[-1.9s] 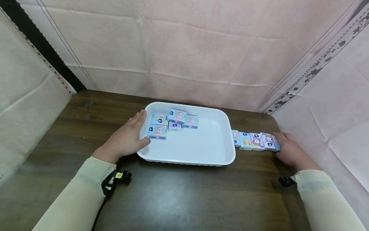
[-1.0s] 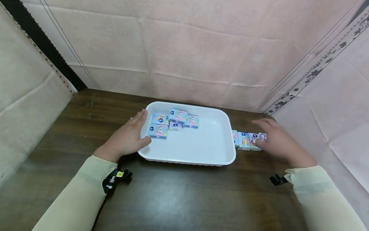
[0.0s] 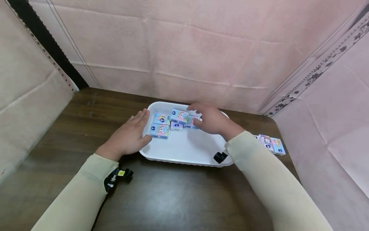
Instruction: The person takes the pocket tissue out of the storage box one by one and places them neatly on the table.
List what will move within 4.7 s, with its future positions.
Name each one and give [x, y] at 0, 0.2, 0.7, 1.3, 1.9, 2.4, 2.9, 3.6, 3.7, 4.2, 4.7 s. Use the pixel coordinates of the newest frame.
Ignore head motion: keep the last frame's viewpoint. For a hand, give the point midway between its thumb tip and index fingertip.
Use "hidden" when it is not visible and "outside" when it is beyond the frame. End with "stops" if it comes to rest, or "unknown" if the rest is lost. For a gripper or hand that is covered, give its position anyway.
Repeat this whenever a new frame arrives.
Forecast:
blue tissue pack with pink cartoon: [179, 116] [179, 116] [176, 117] [177, 120] [194, 124] [218, 132] [243, 144] [239, 158] stops
right hand: [189, 116] [182, 115] [174, 115] [175, 121] [193, 122] [217, 128] [241, 140] [236, 154] [235, 154] [235, 153] [237, 150]

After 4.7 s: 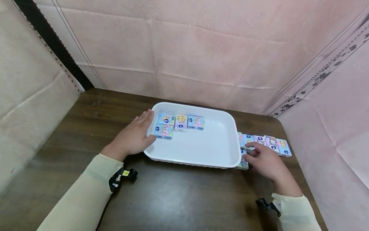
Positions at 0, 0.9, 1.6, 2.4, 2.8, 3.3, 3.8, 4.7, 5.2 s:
blue tissue pack with pink cartoon: [196, 123] [196, 123] [196, 123] [191, 123] [193, 130] [196, 141] [206, 140] [245, 149] [257, 155]
right hand: [242, 152] [226, 135] [200, 121] [190, 121] [191, 127] [192, 139] [203, 137] [242, 144] [255, 149]

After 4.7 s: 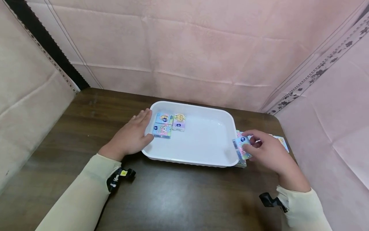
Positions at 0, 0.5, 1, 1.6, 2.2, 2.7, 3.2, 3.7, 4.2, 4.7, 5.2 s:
blue tissue pack with pink cartoon: [243, 148] [255, 153] [253, 157] stops
right hand: [240, 142] [253, 147] [252, 151] [249, 152] [252, 149] [239, 141] [210, 132] [190, 125] [180, 121] stops

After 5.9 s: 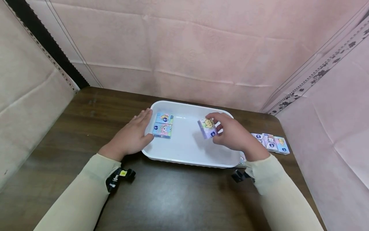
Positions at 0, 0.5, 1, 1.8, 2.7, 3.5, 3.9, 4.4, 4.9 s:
purple tissue pack with yellow cartoon: [208, 128] [229, 137] [255, 147] [267, 158] [264, 159] hidden hidden [265, 160] [265, 160]
right hand: [207, 129] [228, 138] [253, 147] [267, 158] [265, 158] [214, 133] [186, 126] [167, 115] [162, 117]

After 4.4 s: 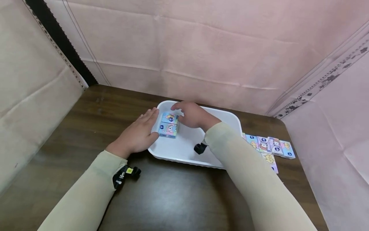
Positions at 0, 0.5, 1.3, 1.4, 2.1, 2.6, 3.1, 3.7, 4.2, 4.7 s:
blue tissue pack with yellow cartoon: [170, 118] [169, 118] [177, 122] [179, 121] [228, 125] [265, 141] [282, 154] [284, 162] stops
right hand: [173, 115] [168, 117] [175, 119] [177, 118] [226, 120] [262, 135] [281, 148] [283, 156] [281, 156] [259, 137]

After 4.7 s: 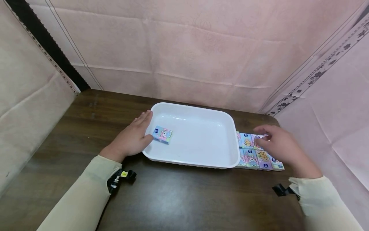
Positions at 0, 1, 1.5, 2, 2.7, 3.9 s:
blue tissue pack with pink cartoon: [163, 135] [163, 135] [162, 135] [162, 136] [196, 132] [287, 156]
right hand: [252, 135] [176, 129] [157, 129] [159, 133] [194, 126] [288, 149]

